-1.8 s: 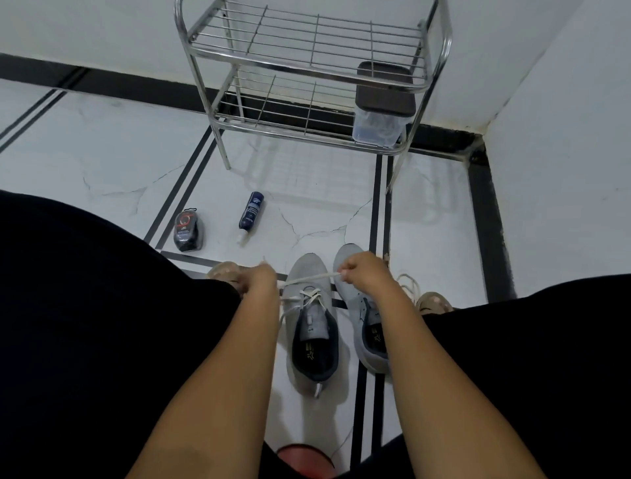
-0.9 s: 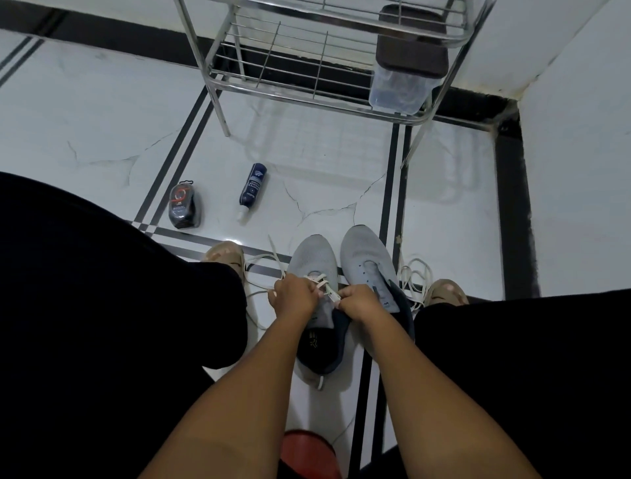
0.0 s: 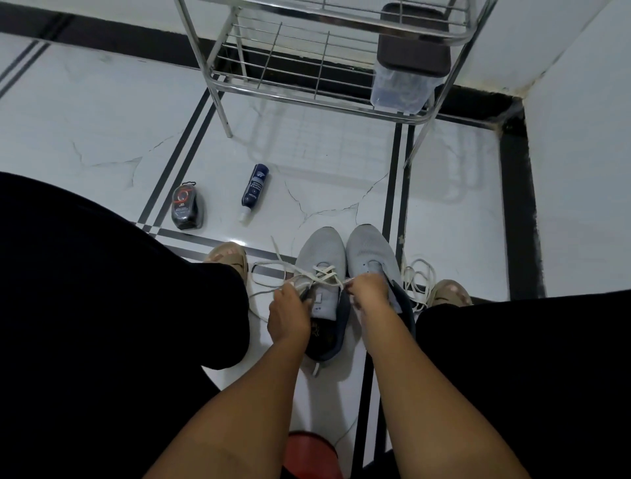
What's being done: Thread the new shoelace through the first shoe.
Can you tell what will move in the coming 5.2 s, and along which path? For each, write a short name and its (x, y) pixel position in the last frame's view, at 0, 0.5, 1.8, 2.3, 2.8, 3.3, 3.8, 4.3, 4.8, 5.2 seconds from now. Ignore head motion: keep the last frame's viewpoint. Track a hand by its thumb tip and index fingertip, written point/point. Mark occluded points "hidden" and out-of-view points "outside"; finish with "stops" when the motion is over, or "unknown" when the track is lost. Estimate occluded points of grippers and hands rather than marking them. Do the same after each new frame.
gray sneaker: (323, 296) (321, 299) (314, 297) (316, 300) (312, 304) (312, 304) (321, 304) (322, 297) (322, 298) (326, 300)
left hand: (306, 297)/(293, 292) (307, 287)/(299, 288) (288, 281)/(291, 287) (311, 278)/(296, 281) (290, 294)/(297, 294) (291, 291)/(296, 290) (300, 290)/(296, 297) (279, 241)/(281, 249) (274, 265)/(264, 266) (268, 297)/(268, 296)
right hand: (354, 277)/(353, 277) (339, 286)/(342, 296) (346, 285)/(343, 286) (360, 250)/(363, 253) (314, 293)/(306, 298) (309, 292)/(302, 296) (331, 310)/(342, 309) (339, 299)/(347, 304) (342, 299)/(348, 304) (350, 299)/(355, 302)

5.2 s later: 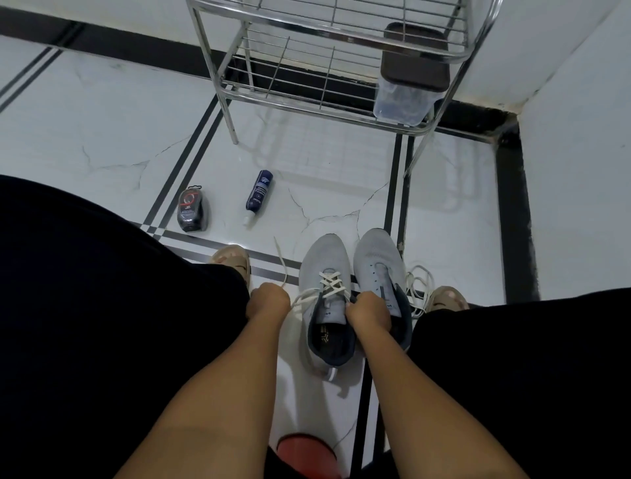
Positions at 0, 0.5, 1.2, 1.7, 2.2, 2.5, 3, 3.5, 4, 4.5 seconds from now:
left hand: (270, 299)/(270, 299) (307, 278)/(303, 286) (322, 218)/(327, 220) (316, 223)/(318, 226) (268, 267)/(252, 264) (300, 244)/(307, 243) (335, 264)/(333, 268) (328, 293)/(330, 299) (333, 293)/(332, 300) (331, 296)/(327, 303)
right hand: (351, 303)/(356, 306) (344, 301)/(353, 306) (324, 248)/(320, 247) (330, 243)/(326, 249) (376, 269)/(371, 270) (353, 259)/(344, 258) (356, 269)/(352, 267) (351, 302)/(343, 302) stops

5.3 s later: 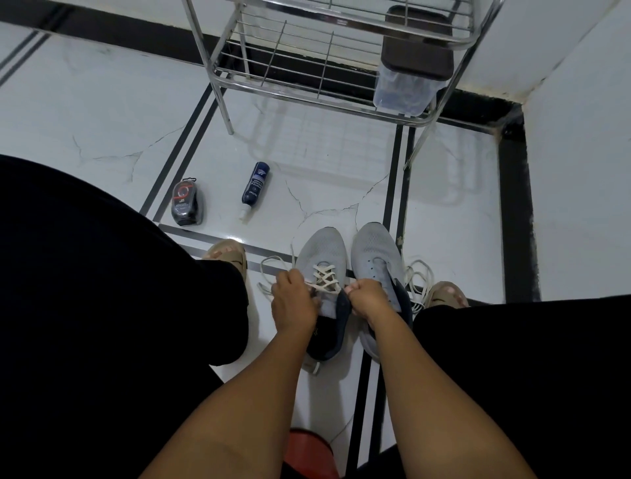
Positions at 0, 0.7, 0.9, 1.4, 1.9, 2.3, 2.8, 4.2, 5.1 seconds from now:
left hand: (317, 295)/(300, 279) (305, 290)/(294, 291) (298, 287)/(291, 288) (299, 284)/(293, 287) (287, 280)/(290, 286) (287, 273)/(281, 275) (295, 292)/(296, 294) (293, 288)/(297, 293) (288, 286)/(285, 290)
right hand: (349, 292)/(350, 300) (333, 283)/(336, 290) (361, 283)/(360, 286) (390, 269)/(399, 279) (344, 283)/(342, 291) (344, 274)/(351, 270) (333, 268)/(326, 275) (326, 308)/(348, 297) (339, 297)/(342, 298)

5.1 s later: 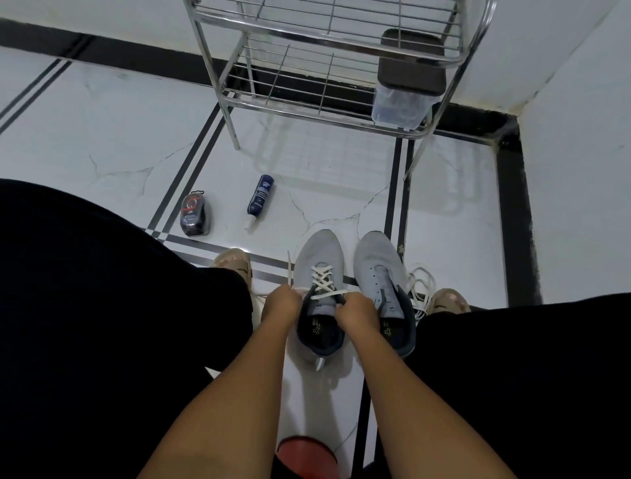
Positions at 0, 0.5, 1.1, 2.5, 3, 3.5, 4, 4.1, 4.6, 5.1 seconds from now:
left hand: (291, 293)/(289, 297) (272, 288)/(265, 280) (319, 243)/(323, 250) (265, 272)/(245, 282) (328, 261)/(329, 265) (323, 291)/(322, 294) (328, 293)/(328, 299) (328, 291)/(327, 295) (315, 293)/(310, 279) (292, 306)/(285, 291)
right hand: (341, 303)/(344, 305) (338, 300)/(343, 304) (328, 296)/(337, 299) (353, 278)/(347, 273) (349, 266)/(347, 257) (347, 304)/(333, 300) (346, 302)/(333, 298) (345, 302)/(332, 299) (346, 296)/(339, 292) (465, 212)/(449, 216)

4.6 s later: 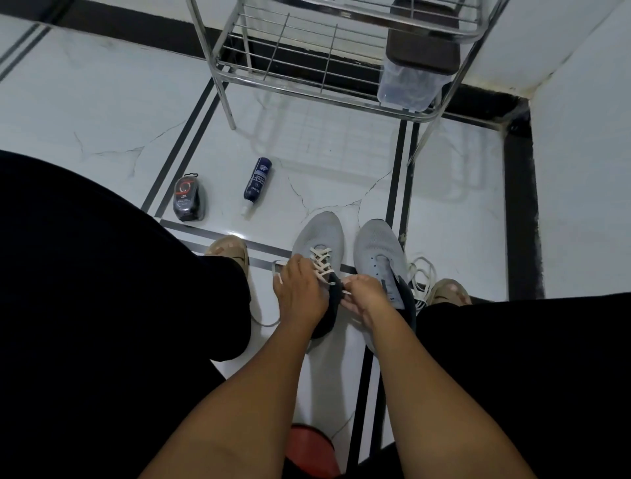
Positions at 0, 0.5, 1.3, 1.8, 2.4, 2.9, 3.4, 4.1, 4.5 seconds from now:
white shoelace: (322, 266) (320, 266) (318, 266) (322, 266) (319, 283) (317, 263) (318, 255) (324, 272) (323, 270)
left hand: (314, 283)/(310, 269) (290, 297)/(283, 281) (284, 277)/(285, 284) (304, 265)/(298, 272) (317, 215)/(298, 235) (305, 201)/(314, 200) (321, 185)/(334, 186) (357, 159)/(359, 156) (361, 164)/(365, 161)
right hand: (346, 287)/(338, 282) (474, 203)/(457, 207) (347, 284)/(343, 293) (343, 258)/(345, 261) (375, 256)/(377, 261) (340, 323)/(327, 307) (332, 286)/(329, 288) (369, 145)/(371, 144) (365, 146)/(367, 144)

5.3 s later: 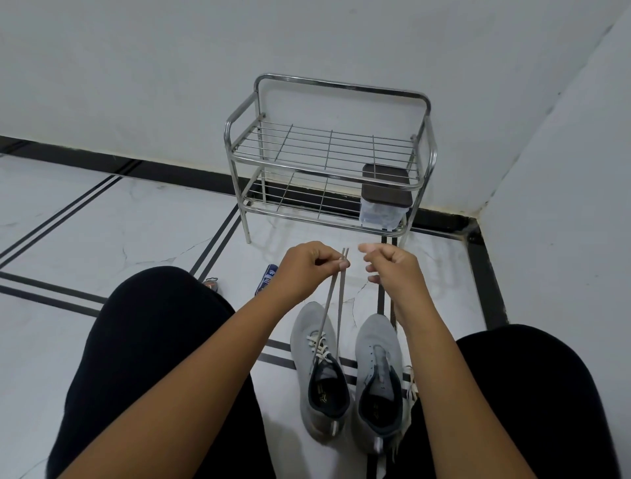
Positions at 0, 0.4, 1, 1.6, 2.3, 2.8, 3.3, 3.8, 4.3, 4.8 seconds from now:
white shoelace: (321, 338) (320, 337) (313, 328) (315, 335) (317, 330) (316, 333) (317, 342) (316, 344) (316, 344) (310, 344)
left hand: (344, 261)/(347, 260) (345, 254)/(346, 256) (333, 241)/(332, 245) (339, 244)/(338, 244) (326, 278)/(336, 302) (313, 291)/(319, 292) (299, 334)/(299, 325) (297, 354)/(297, 355) (299, 350)/(298, 361) (298, 360)/(297, 365)
right hand: (370, 250)/(361, 248) (342, 370)/(343, 371) (328, 370)/(334, 368) (318, 287)/(310, 287) (342, 286)/(337, 284) (341, 289)/(338, 285) (339, 352)/(337, 334) (326, 350)/(324, 358) (330, 348)/(329, 353) (325, 359)/(326, 361)

